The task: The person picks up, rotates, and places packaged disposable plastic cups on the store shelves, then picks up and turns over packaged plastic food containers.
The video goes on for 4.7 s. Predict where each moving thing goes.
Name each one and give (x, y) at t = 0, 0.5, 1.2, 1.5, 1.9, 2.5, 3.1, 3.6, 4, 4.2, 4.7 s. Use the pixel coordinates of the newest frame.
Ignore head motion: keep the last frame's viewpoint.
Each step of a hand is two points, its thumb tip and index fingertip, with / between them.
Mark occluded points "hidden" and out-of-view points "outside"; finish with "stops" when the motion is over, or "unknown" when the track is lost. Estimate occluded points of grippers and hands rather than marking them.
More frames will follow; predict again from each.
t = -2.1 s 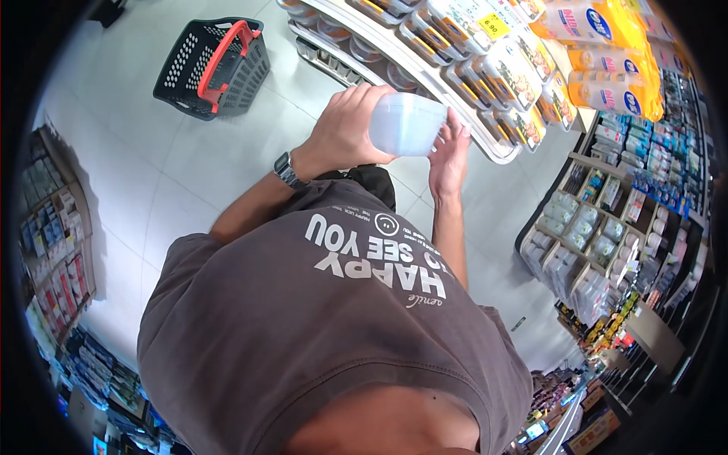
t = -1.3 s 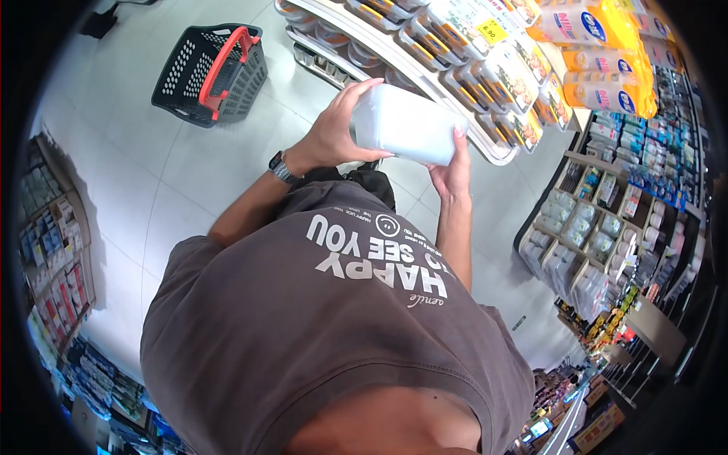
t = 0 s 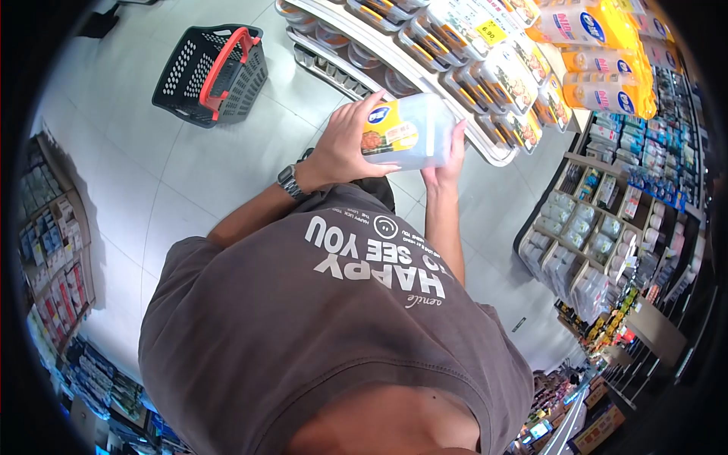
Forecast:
clear plastic food container pack with yellow label: (406, 132) (400, 128) (391, 130) (404, 134) (427, 137) (452, 146) (507, 154) (534, 158) (541, 125) (541, 102) outside
left hand: (393, 164)/(384, 93) (371, 151)/(386, 111) (364, 117)/(370, 99) (379, 136)/(381, 89) (408, 189)/(415, 97) (432, 171)/(443, 105) (520, 141)/(509, 122) (540, 156)/(529, 130) (553, 114)/(543, 91) (554, 82)/(544, 66) outside
right hand: (460, 121)/(430, 105) (422, 138)/(451, 102) (411, 168)/(453, 104) (421, 145)/(436, 109) (456, 145)/(424, 126) (469, 167)/(482, 126) (537, 165)/(537, 152) (562, 172)/(551, 163) (566, 154)/(562, 137) (564, 137)/(563, 117) (519, 5)/outside

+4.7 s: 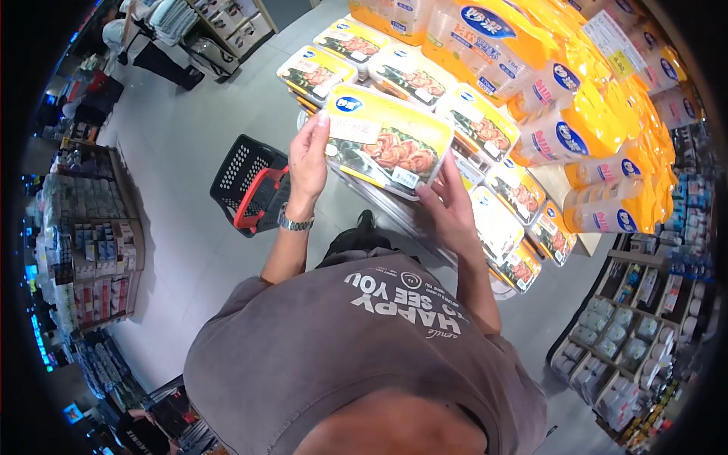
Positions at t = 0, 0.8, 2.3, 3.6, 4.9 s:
clear plastic food container pack with yellow label: (384, 141) (352, 29) stops
clear plastic food container pack with yellow label: (552, 232) (552, 232) (551, 239) (449, 313) (442, 316)
left hand: (323, 117)/(336, 108) (311, 6)/(312, 11) (483, 276)/(510, 264) (440, 309)/(450, 288) (442, 297)/(447, 286)
right hand: (420, 185)/(442, 142) (357, 37)/(359, 38) (560, 268)/(558, 267) (466, 334)/(476, 313) (475, 328)/(472, 314)

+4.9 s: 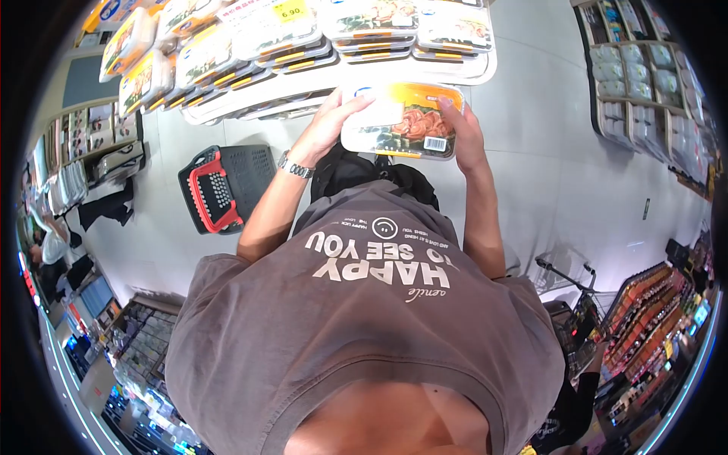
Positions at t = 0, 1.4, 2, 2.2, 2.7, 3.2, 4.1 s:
clear plastic food container pack with yellow label: (402, 121) (359, 135) (355, 162) (335, 174) (263, 234) (247, 248) (242, 242)
left hand: (368, 98)/(373, 88) (336, 129)/(330, 110) (335, 172)/(321, 133) (313, 204)/(305, 140) (254, 233)/(258, 188) (222, 232)/(236, 205) (246, 263)/(226, 220)
right hand: (445, 99)/(433, 92) (380, 146)/(390, 98) (379, 172)/(377, 122) (365, 198)/(359, 137) (287, 259)/(266, 195) (256, 272)/(244, 217) (263, 263)/(241, 211)

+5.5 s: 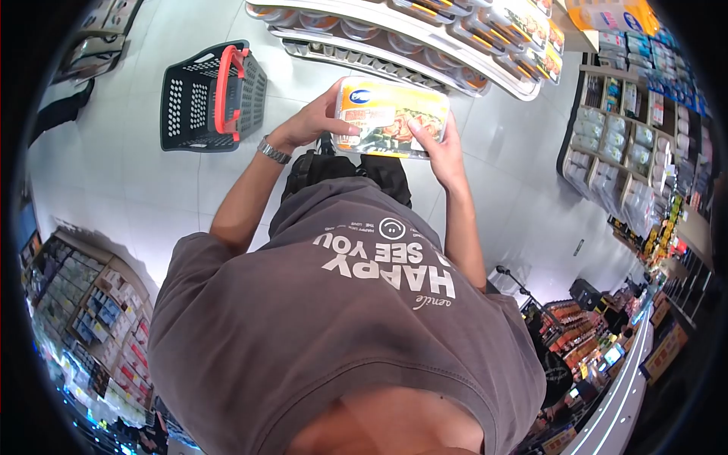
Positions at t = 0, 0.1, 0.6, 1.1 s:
clear plastic food container pack with yellow label: (391, 118) (391, 118) (421, 132) (412, 127)
left hand: (356, 130)/(366, 85) (358, 123)/(365, 85) (395, 128)/(414, 95) (390, 157)/(399, 98)
right hand: (413, 124)/(428, 101) (415, 122)/(426, 103) (432, 114)/(405, 101) (436, 131)/(445, 87)

